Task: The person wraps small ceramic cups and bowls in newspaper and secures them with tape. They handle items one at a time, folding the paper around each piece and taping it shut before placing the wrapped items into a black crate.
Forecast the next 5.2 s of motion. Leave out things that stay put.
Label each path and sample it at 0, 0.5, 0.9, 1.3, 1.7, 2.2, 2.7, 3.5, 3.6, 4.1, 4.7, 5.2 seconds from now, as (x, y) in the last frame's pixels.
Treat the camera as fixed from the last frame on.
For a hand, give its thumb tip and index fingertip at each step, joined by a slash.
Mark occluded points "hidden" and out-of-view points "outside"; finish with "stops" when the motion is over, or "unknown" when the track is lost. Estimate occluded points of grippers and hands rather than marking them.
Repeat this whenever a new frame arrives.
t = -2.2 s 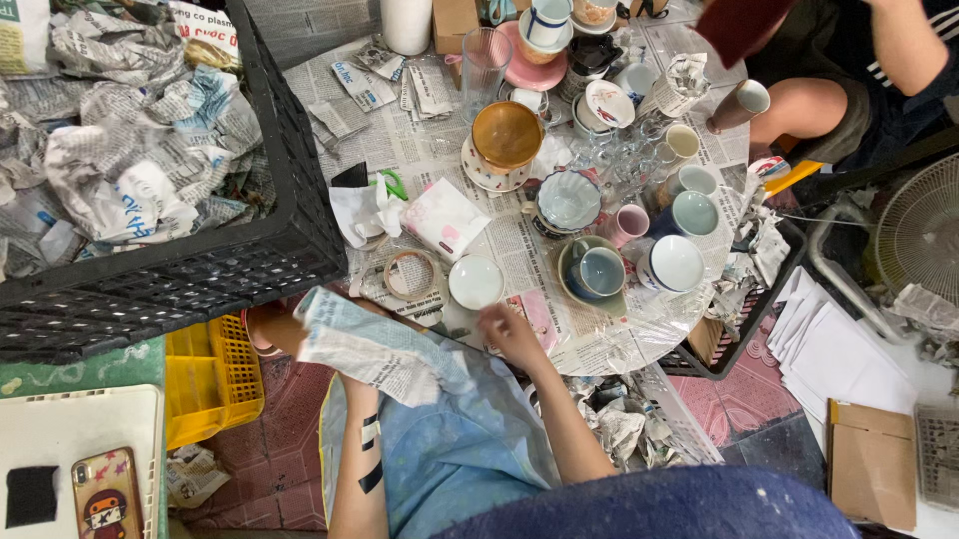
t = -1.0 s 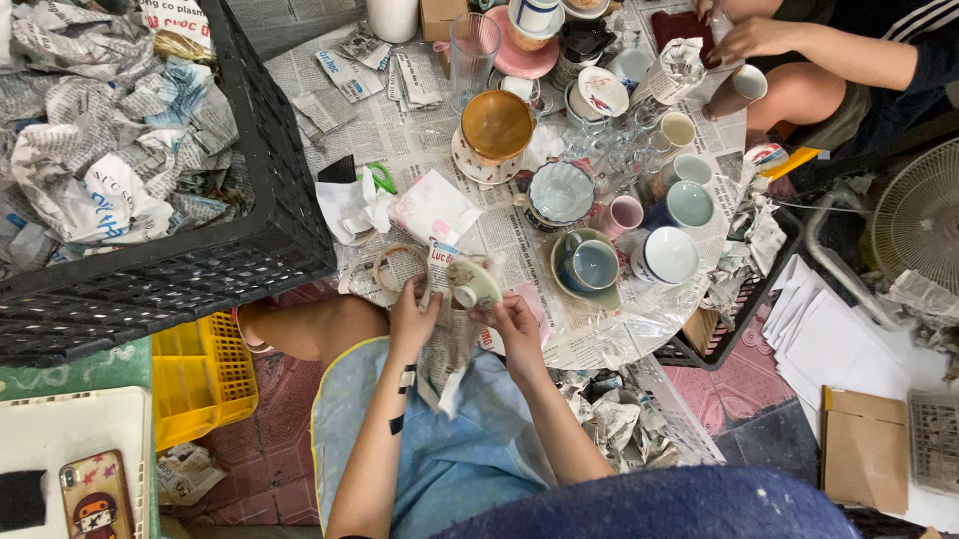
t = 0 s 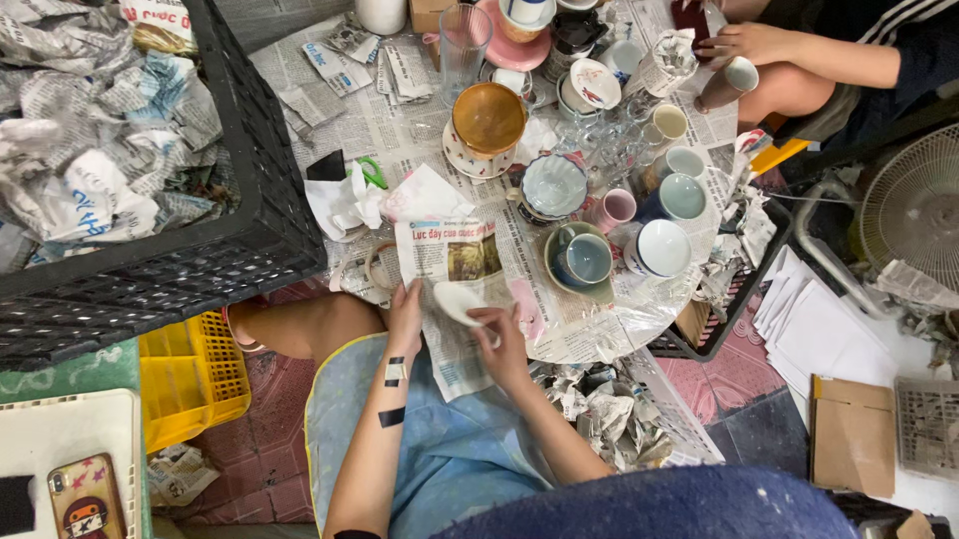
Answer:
newspaper wrapping sheet: (454, 292) (451, 306) (463, 292) (466, 296) (465, 294) (454, 297) (448, 302) (449, 292) (450, 292) (445, 288) (431, 289) (418, 289)
left hand: (415, 280)/(422, 271) (414, 297)/(414, 290) (450, 314)/(455, 304) (458, 319)/(460, 306) (461, 326)/(460, 311) (451, 321)/(456, 283) (459, 316)/(460, 288) (455, 312)/(459, 297) (454, 310)/(460, 297) (453, 314)/(456, 306) (448, 372)/(446, 306) (405, 334)/(353, 301)
right hand: (474, 328)/(481, 323) (468, 331)/(473, 324) (465, 332)/(461, 317) (472, 317)/(489, 280) (479, 272)/(476, 261) (478, 299)/(465, 284) (489, 311)/(473, 298) (500, 292)/(498, 297) (502, 293)/(496, 294) (479, 306)/(471, 284) (467, 300)/(467, 291) (461, 290)/(464, 279)

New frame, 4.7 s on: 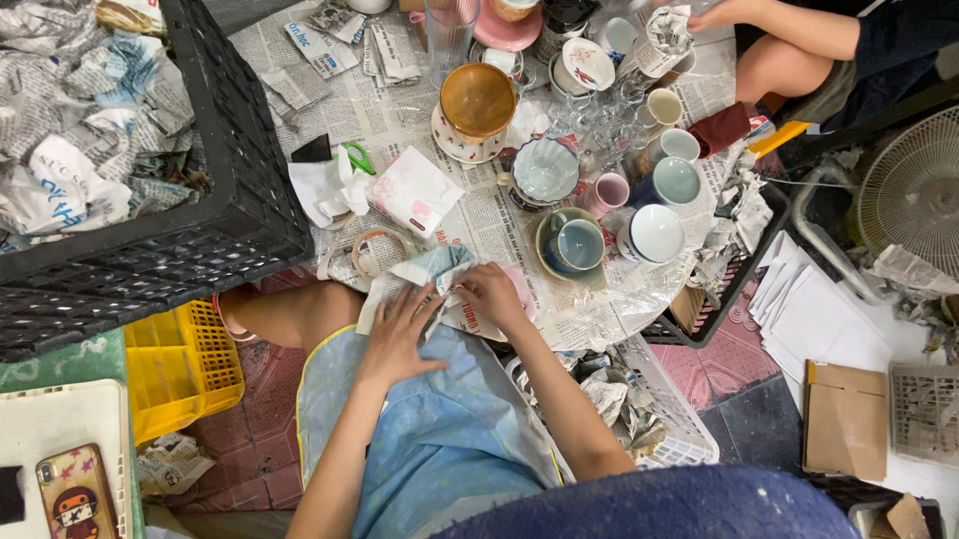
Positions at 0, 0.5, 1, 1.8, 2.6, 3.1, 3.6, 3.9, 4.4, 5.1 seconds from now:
newspaper wrapping sheet: (423, 281) (410, 282) (413, 274) (434, 264) (428, 265) (436, 273) (446, 276) (454, 270) (454, 289) (452, 284)
roll of tape: (378, 253) (378, 253) (378, 253) (378, 253) (378, 253) (378, 253) (378, 253) (378, 253) (378, 253) (401, 268)
left hand: (441, 365)/(437, 299) (397, 328)/(343, 295) (387, 321)/(381, 307) (436, 285)/(431, 271) (437, 298)/(401, 244) (443, 300)/(425, 257) (457, 311)/(442, 274) (449, 302)/(448, 270) (454, 305)/(444, 276) (423, 286)/(403, 254)
right hand: (459, 293)/(459, 283) (453, 282)/(456, 271) (446, 281)/(451, 275) (445, 274)/(446, 272) (447, 263)/(452, 244) (450, 269)/(428, 234) (466, 281)/(453, 250) (455, 293)/(447, 260) (463, 252)/(456, 246) (456, 256)/(446, 249)

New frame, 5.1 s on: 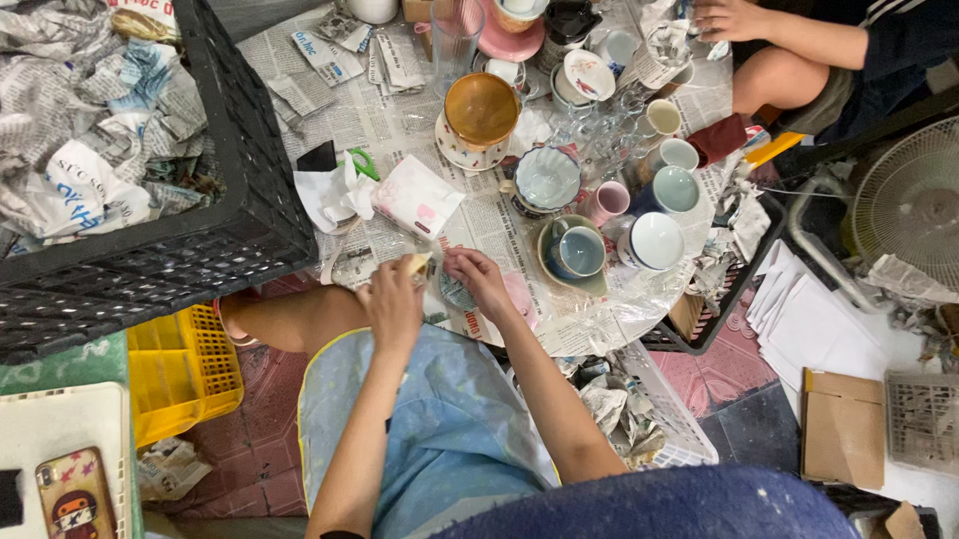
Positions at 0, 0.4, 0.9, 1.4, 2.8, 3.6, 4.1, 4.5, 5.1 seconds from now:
roll of tape: (411, 268) (414, 275) (414, 277) (400, 290) (404, 282) (426, 276) (421, 263) (424, 245) (418, 251)
left hand: (427, 287)/(408, 256) (435, 292)/(426, 268) (425, 306)/(418, 299) (418, 301)/(392, 286) (457, 293)/(437, 259) (458, 280)/(449, 267) (451, 271)/(449, 242) (445, 261)/(448, 244) (445, 261)/(449, 252)
right hand: (460, 259)/(450, 252) (442, 269)/(438, 265) (447, 267)/(443, 268) (461, 264)/(458, 263) (459, 262)/(460, 261) (453, 267)/(451, 253) (453, 263)/(451, 251) stops

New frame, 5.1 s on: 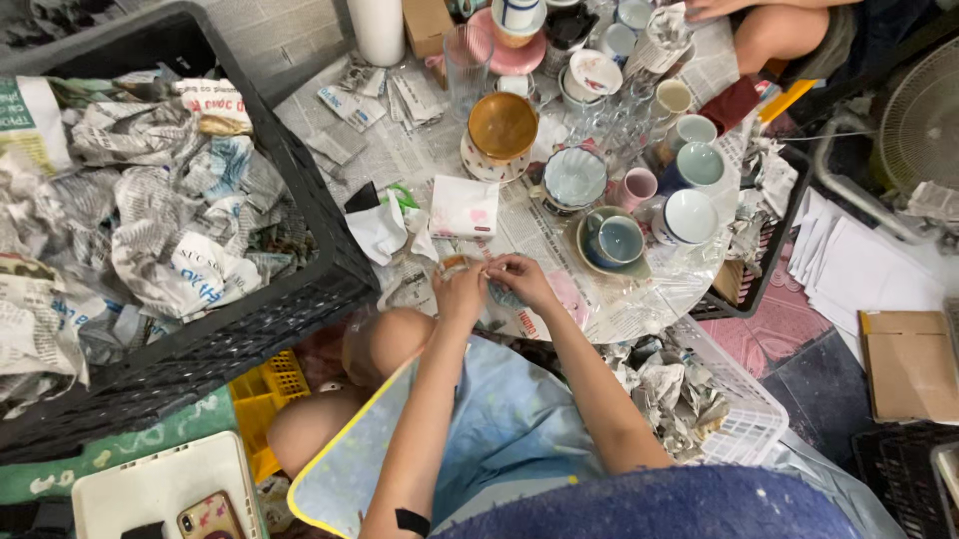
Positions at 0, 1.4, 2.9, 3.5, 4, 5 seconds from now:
roll of tape: (454, 271) (432, 287) (426, 275) (426, 275) (426, 275) (455, 269)
left hand: (481, 275)/(483, 266) (467, 274)/(465, 276) (495, 291)/(479, 282) (498, 297)/(481, 274) (498, 294)/(488, 275) (471, 290)/(464, 280)
right hand: (491, 271)/(490, 267) (473, 275)/(473, 267) (514, 277)/(515, 253) (496, 274)/(506, 255) (498, 274)/(513, 237) (506, 295)/(505, 267)

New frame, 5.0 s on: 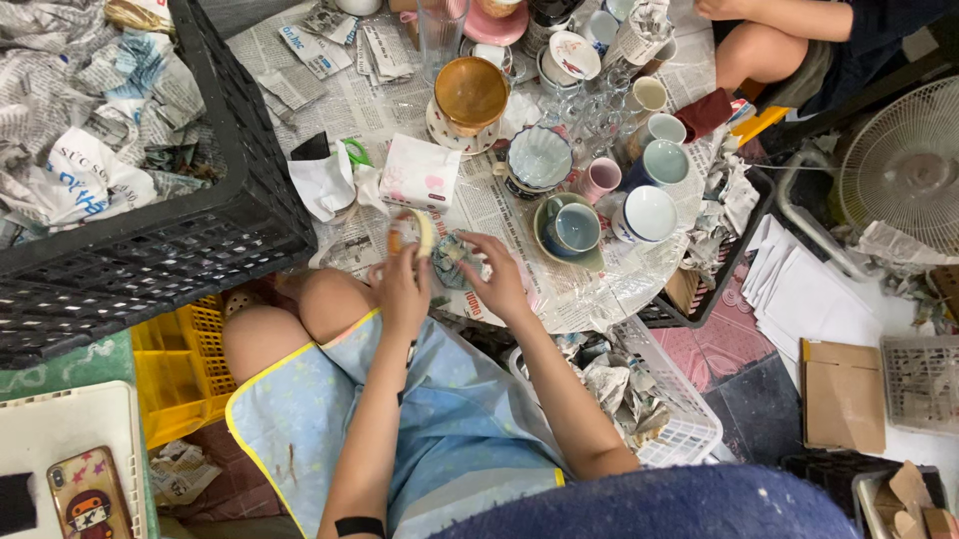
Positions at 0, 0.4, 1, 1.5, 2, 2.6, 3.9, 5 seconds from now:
roll of tape: (411, 235) (438, 250) (402, 244) (421, 260) (422, 257) (388, 252) (382, 246) (382, 246)
left hand: (425, 260)/(419, 249) (444, 273)/(434, 254) (425, 269)/(415, 241) (446, 273)/(447, 259) (437, 269)/(440, 267) (416, 252)/(417, 246) (462, 275)/(470, 255) (475, 278)/(468, 253)
right hand: (460, 269)/(462, 239) (462, 248)/(464, 243) (438, 288)/(447, 270) (456, 274)/(458, 261) (451, 278)/(445, 269) (451, 319)/(434, 312) (495, 239)/(502, 219) (464, 238)/(485, 235)

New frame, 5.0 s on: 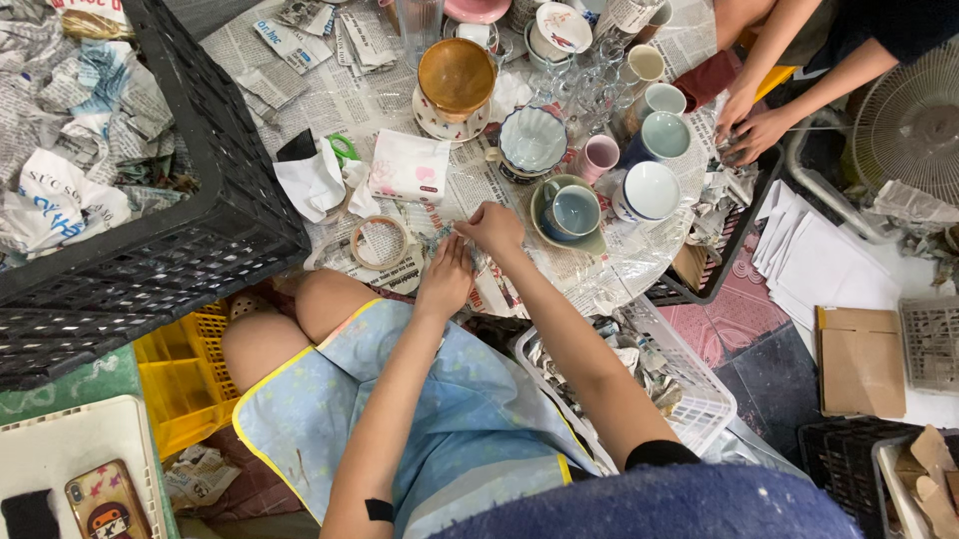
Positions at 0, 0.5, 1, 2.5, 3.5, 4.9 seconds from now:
newspaper wrapping sheet: (456, 250) (457, 248) (459, 246) outside outside hidden
brown wooden bowl: (456, 75) (456, 75) (456, 75) (456, 75) (459, 86) (455, 216)
left hand: (470, 269)/(461, 244) (472, 263)/(464, 245) (467, 265)/(459, 231) (470, 139)/(466, 115) (418, 209)/(408, 181) (406, 201)/(405, 195)
right hand: (457, 229)/(479, 224) (470, 237)/(492, 214) (469, 231)/(475, 235) outside (487, 71)/(496, 52) (470, 191)/(464, 178)

